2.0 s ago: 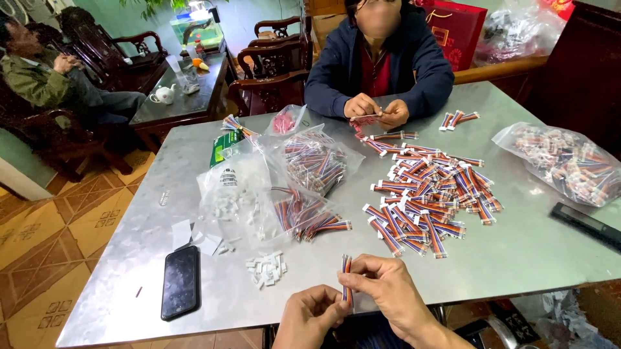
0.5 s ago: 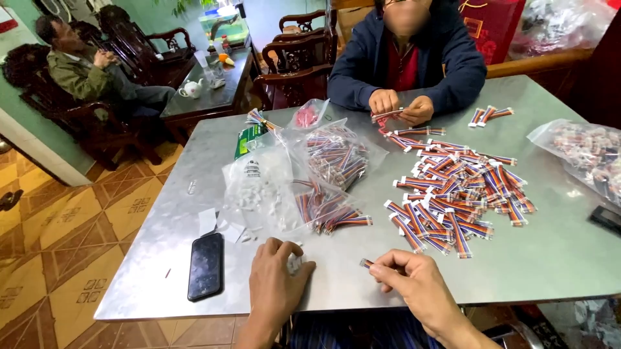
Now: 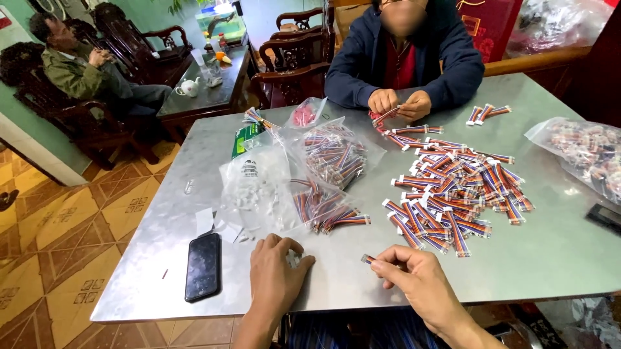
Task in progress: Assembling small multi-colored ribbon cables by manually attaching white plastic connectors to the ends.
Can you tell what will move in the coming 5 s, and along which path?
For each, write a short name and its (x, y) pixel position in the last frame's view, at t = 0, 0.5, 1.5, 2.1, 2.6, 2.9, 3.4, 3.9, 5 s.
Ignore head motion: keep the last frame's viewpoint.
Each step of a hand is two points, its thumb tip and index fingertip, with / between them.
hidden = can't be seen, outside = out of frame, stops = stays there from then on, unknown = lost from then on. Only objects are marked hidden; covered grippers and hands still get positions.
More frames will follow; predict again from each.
multi-colored ribbon cable: (378, 263) (375, 264) (371, 269) (371, 273) (371, 275) (373, 274) (368, 274) (365, 278) (389, 243)
multi-colored ribbon cable: (352, 220) (352, 220) (352, 220) (352, 220) (352, 220) (352, 220) (352, 220) (352, 220) (359, 239)
white plastic connector: hidden (332, 254) (357, 267) (360, 271) (360, 272) (361, 272) (359, 271) hidden hidden
left hand: (312, 258)/(301, 255) (335, 256)/(335, 251) (353, 262)/(357, 259) (357, 275)/(362, 266) (358, 271)/(363, 267) (357, 272)/(362, 267) (355, 266)/(360, 272) (356, 272)/(357, 282) (347, 256)/(340, 251)
right hand: (373, 264)/(375, 275) (371, 267)/(374, 277) (368, 271)/(366, 278) (371, 275)/(376, 289) (367, 273)/(369, 283) (367, 276)/(369, 288) (367, 277)/(370, 286) (358, 280)/(363, 294) (360, 255)/(357, 252)

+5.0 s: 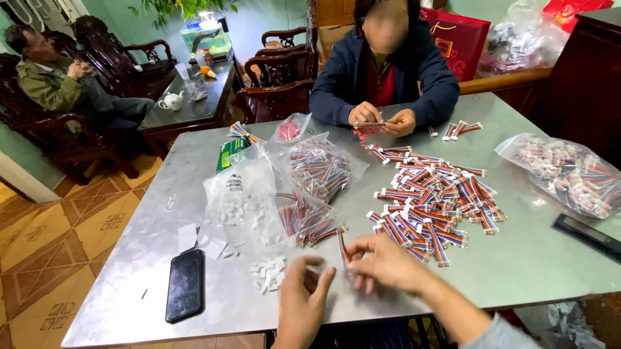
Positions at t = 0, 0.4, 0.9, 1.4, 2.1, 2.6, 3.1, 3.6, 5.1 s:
multi-colored ribbon cable: (373, 256) (380, 245) stops
multi-colored ribbon cable: (344, 252) (347, 270) (352, 286) (357, 320) (359, 280) (359, 277) (357, 278) (353, 283) (356, 292)
white plastic connector: hidden hidden hidden hidden hidden hidden (278, 284) (333, 278) (345, 289)
left hand: (333, 270)/(326, 265) (348, 290)/(345, 299) (351, 308)/(347, 309) (347, 289)/(342, 295) (293, 281)/(281, 277) (297, 279)/(287, 278) (294, 284)/(286, 280) (326, 273)/(333, 276) (340, 291)/(345, 282)
right hand: (345, 268)/(343, 266) (340, 286)/(347, 292) (344, 282)/(356, 292) (345, 304)/(358, 312) (356, 282)/(357, 289) (356, 279)/(358, 290) (356, 280)/(359, 292) (351, 285)/(349, 293) (352, 292)/(357, 304)

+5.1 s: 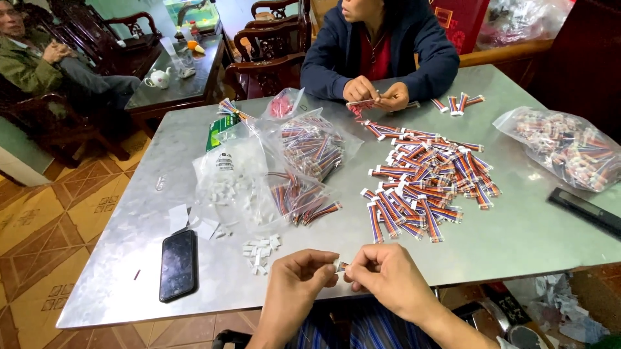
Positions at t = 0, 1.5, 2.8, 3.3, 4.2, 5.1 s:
multi-colored ribbon cable: (325, 210) (325, 210) (325, 210) (323, 211) (331, 235) (333, 250)
left hand: (334, 267)/(339, 259) (336, 262)/(340, 260) (335, 257)/(338, 268) (317, 244)/(317, 239) (338, 256)/(337, 261) (339, 275)/(337, 276)
right hand: (346, 268)/(351, 280) (340, 270)/(342, 280) (339, 268)/(345, 278) (328, 215)/(329, 207) (332, 248)/(336, 249) (329, 265)/(333, 272)

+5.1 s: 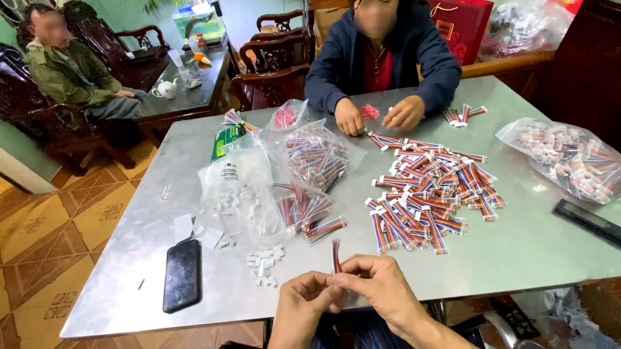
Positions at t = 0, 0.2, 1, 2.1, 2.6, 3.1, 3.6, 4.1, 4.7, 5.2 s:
multi-colored ribbon cable: (337, 262) (344, 274) (348, 309) (348, 273) (352, 269) (351, 269) (349, 274) (349, 273) (352, 278) (348, 278)
white plastic connector: hidden hidden hidden (304, 268) (340, 267) (336, 266) (337, 270) stops
left hand: (342, 287)/(340, 288) (350, 301)/(346, 304) (337, 281)/(333, 290) (306, 270)/(303, 270) (338, 272)/(340, 266) (329, 263)/(332, 262) (333, 264)/(336, 264) (334, 263)/(335, 263) (337, 275)/(340, 269) (336, 273)/(337, 270)
right hand: (332, 277)/(337, 284) (337, 275)/(347, 285) (339, 294)/(346, 304) (345, 275)/(347, 283) (347, 270)/(344, 276) (349, 271)/(345, 278) (348, 273)/(345, 282) (349, 273)/(345, 281) (351, 278)/(354, 291) (347, 279)/(346, 284)

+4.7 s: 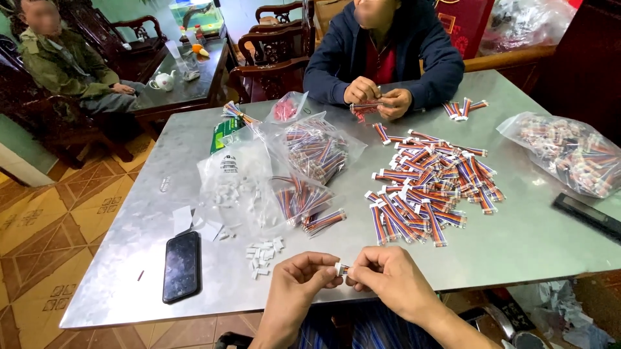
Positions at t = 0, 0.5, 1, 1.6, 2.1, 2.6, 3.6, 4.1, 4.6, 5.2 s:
multi-colored ribbon cable: (326, 221) (326, 221) (326, 221) (326, 221) (326, 221) (326, 221) (322, 224) (323, 244) (337, 259) (343, 263)
left hand: (336, 268)/(339, 262) (335, 266)/(336, 262) (337, 264)/(338, 260) (335, 268)/(339, 266) (335, 261)/(342, 267) (338, 264)/(341, 277) (327, 265)/(330, 262) (330, 258)/(335, 258) (340, 275)/(321, 261) (348, 286)/(328, 258)
right hand: (350, 271)/(353, 283) (346, 271)/(346, 277) (344, 272)/(346, 279) (345, 270)/(343, 276) (342, 270)/(345, 283) (340, 273)/(344, 286) (335, 220)/(330, 212) (332, 273)/(332, 264) (334, 278)/(337, 279) (336, 273)/(340, 281)

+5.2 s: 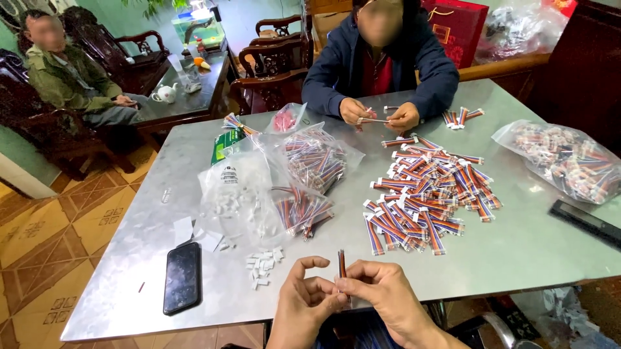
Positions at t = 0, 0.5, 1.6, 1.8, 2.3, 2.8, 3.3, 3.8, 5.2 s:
multi-colored ribbon cable: (343, 271) (343, 312) (356, 315) (336, 290) (351, 270) (350, 273) (351, 271) (349, 275) (348, 279)
white plastic connector: hidden hidden hidden hidden (263, 280) (313, 270) (331, 267) (334, 270) (338, 276)
left hand: (347, 295)/(328, 266) (337, 282)/(338, 284) (341, 282)/(337, 287) (332, 275)/(329, 284) (266, 287)/(265, 281) (312, 271)/(314, 270) (329, 266)/(329, 258) (329, 266)/(337, 261) (334, 277)/(341, 271)
right hand: (335, 282)/(340, 289) (331, 289)/(344, 302) (336, 292)/(348, 305) (337, 286)/(335, 290) (350, 274)/(354, 284) (347, 273)/(351, 285) (350, 271)/(348, 280) (347, 274)/(345, 284) (347, 280)/(344, 283)

